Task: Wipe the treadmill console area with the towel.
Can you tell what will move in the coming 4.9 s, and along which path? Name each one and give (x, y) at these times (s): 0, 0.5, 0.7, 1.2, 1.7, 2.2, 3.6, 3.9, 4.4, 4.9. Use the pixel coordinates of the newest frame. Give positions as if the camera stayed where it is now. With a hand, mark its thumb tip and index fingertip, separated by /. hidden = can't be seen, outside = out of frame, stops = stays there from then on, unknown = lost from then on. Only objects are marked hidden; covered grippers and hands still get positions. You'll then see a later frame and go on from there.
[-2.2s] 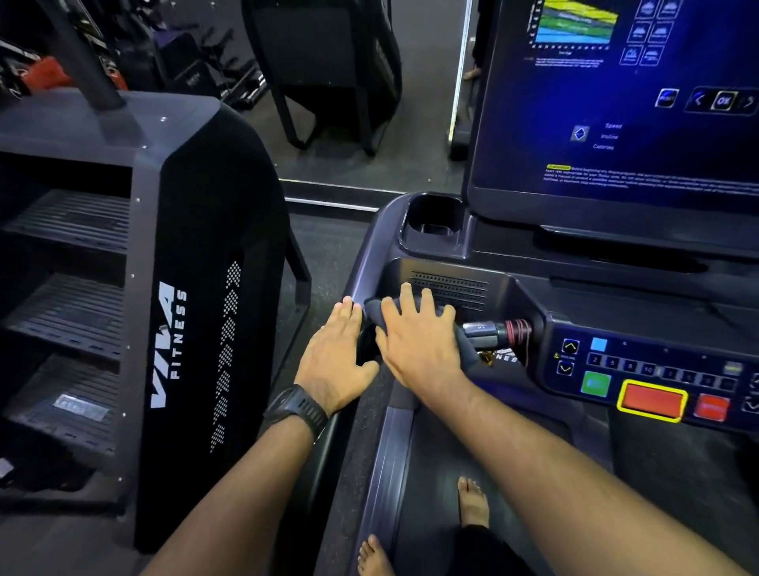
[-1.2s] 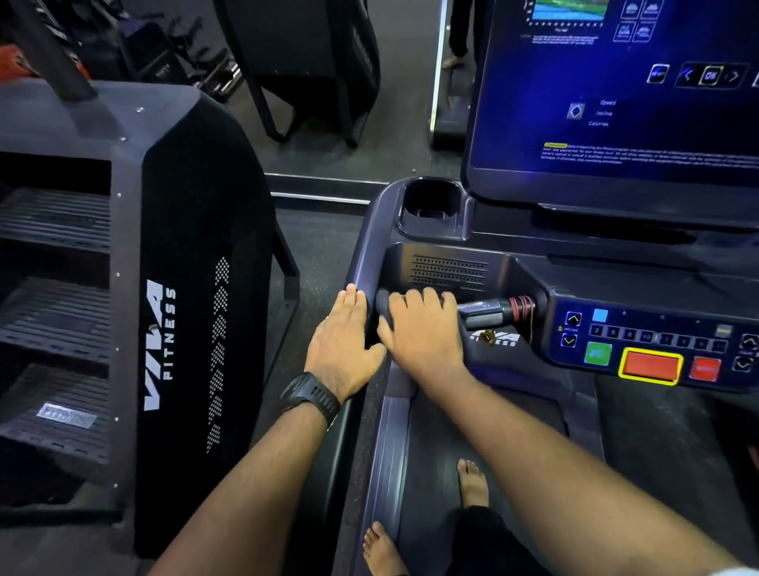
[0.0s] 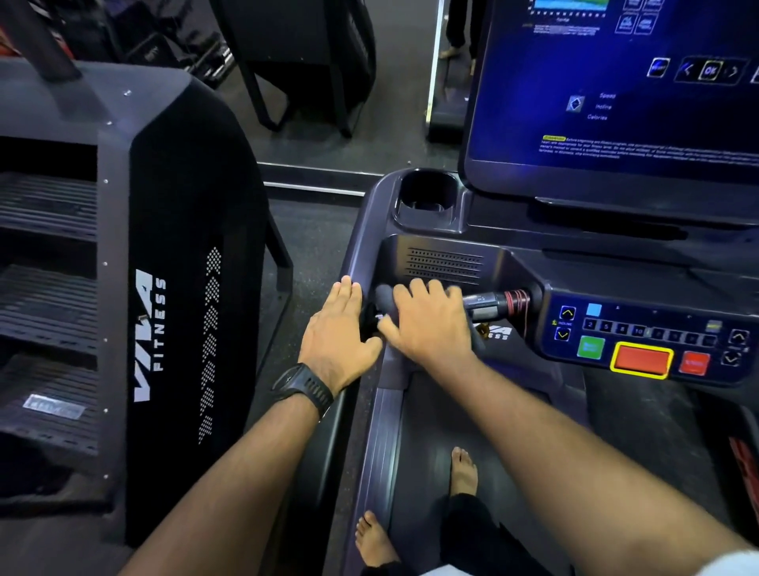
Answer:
dark grey towel: (422, 314) (427, 313) (429, 315) (428, 314) (433, 308) (443, 309) (455, 308) (459, 314) (462, 311) (465, 310)
right hand: (391, 320)/(412, 305) (392, 295)/(405, 298) (400, 330)/(418, 315) (399, 298)/(417, 299) (405, 298)/(425, 299) (408, 293)/(428, 295) (427, 309)/(443, 299) (430, 283)/(445, 287) (436, 292)/(452, 295) (436, 278)/(455, 285)

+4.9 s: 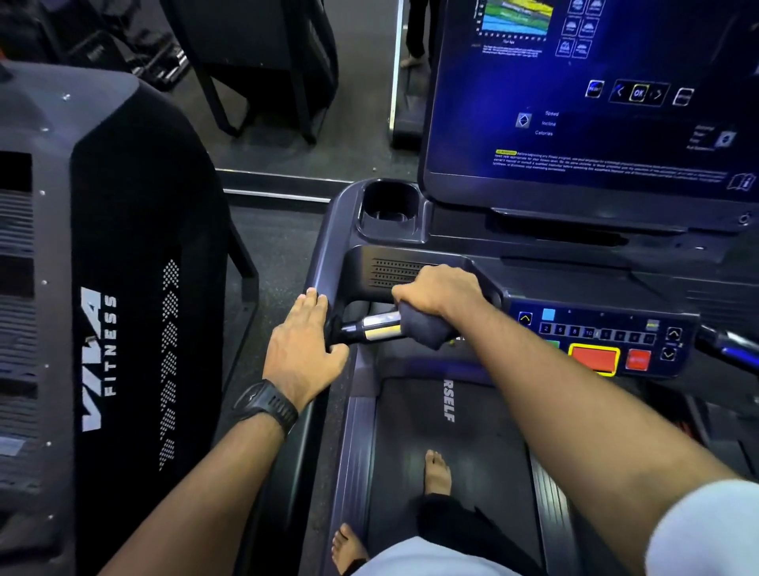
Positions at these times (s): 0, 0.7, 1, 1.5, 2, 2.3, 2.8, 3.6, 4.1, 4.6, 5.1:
dark grey towel: (429, 317) (431, 320) (431, 315) (433, 318) (436, 321) (438, 319) (441, 314) (377, 322) (359, 326) (334, 393) (329, 386)
left hand: (335, 347)/(323, 306) (340, 347)/(325, 294) (340, 344)/(325, 291) (341, 344)/(326, 291) (340, 345)/(325, 292) (340, 343)/(326, 291) (339, 343)/(325, 292) (337, 353)/(321, 298) (318, 392)/(311, 334) (302, 400)/(302, 353) (315, 442)/(298, 392)
right hand: (401, 287)/(420, 293) (405, 289)/(421, 296) (408, 305)/(428, 299) (413, 340)/(423, 303) (412, 288)/(423, 298) (410, 288)/(427, 295) (419, 300)/(437, 299) (353, 343)/(360, 307) (355, 353)/(356, 308) (321, 364)/(330, 342) (327, 365)/(346, 343)

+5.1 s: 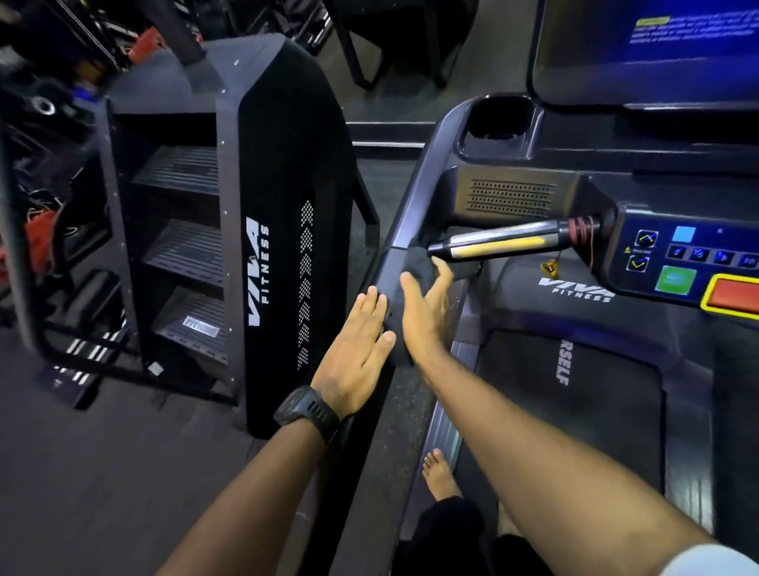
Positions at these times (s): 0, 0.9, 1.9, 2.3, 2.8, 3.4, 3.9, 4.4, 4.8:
dark grey towel: (412, 297) (402, 328) (400, 347) (393, 354) (400, 355) (387, 366) (391, 387) (377, 394) (378, 394)
left hand: (389, 334)/(381, 294) (386, 329)/(381, 293) (386, 330)/(381, 293) (384, 331)/(380, 297) (385, 340)/(379, 305) (375, 359)/(373, 319) (374, 370)/(371, 327) (366, 377)/(367, 337) (365, 390)/(364, 345)
right hand: (410, 276)/(432, 262) (396, 306)/(421, 289) (389, 326)/(417, 310) (386, 338)/(412, 314) (393, 328)/(412, 308) (382, 344)/(406, 316) (387, 354)/(406, 334) (372, 371)/(398, 340) (375, 370)/(401, 342)

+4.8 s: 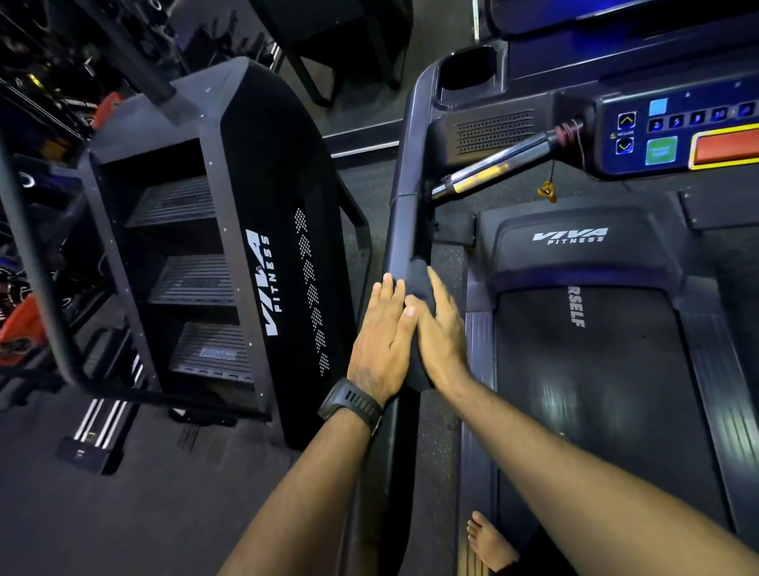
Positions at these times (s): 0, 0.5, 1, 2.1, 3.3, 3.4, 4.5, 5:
dark grey towel: (420, 321) (429, 349) (419, 353) (412, 376) (418, 401) (415, 432) (413, 468) (409, 445)
left hand: (411, 306)/(397, 278) (408, 318)/(397, 289) (407, 330)/(394, 298) (400, 356)/(391, 321) (400, 399)/(390, 353) (400, 405)/(390, 358) (397, 431)/(388, 379) (392, 441)/(387, 388)
right hand: (413, 297)/(430, 271) (421, 312)/(428, 300) (408, 327)/(423, 300) (408, 350)/(427, 318) (420, 367)/(433, 345) (413, 398)/(426, 371) (411, 430)/(428, 401) (405, 408)/(421, 372)

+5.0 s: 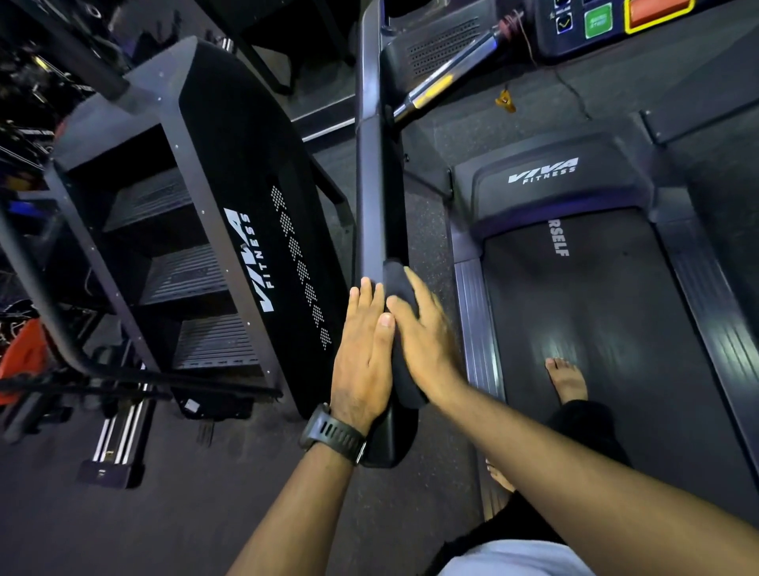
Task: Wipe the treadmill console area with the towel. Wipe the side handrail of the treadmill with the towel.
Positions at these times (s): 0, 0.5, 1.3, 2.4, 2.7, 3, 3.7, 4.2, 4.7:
dark grey towel: (404, 333) (419, 381) (411, 404) (393, 373) (420, 316) (505, 208) outside outside outside
left hand: (384, 315)/(375, 284) (386, 329)/(377, 295) (383, 343)/(377, 307) (410, 348)/(391, 325) (419, 278)/(406, 253) (484, 165)/(488, 165) outside outside outside
right hand: (394, 297)/(406, 268) (414, 336)/(421, 324) (400, 359)/(416, 333) (418, 323)/(403, 300) (422, 256)/(409, 278) (511, 134)/(508, 160) outside outside outside

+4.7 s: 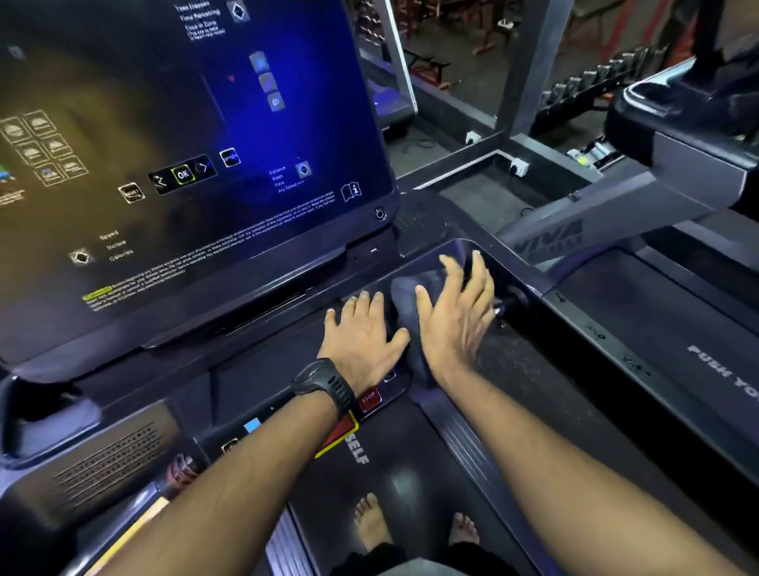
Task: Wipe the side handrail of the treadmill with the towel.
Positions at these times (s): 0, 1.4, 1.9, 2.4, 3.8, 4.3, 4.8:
dark grey towel: (427, 316) (438, 314) (445, 311) (443, 313) (445, 313) (453, 310) (456, 309)
right hand: (421, 293)/(445, 268) (415, 320)/(423, 320) (414, 303)/(424, 309) (413, 308)/(425, 309) (417, 314)/(426, 312) (422, 306)/(431, 310) (425, 298)/(435, 306)

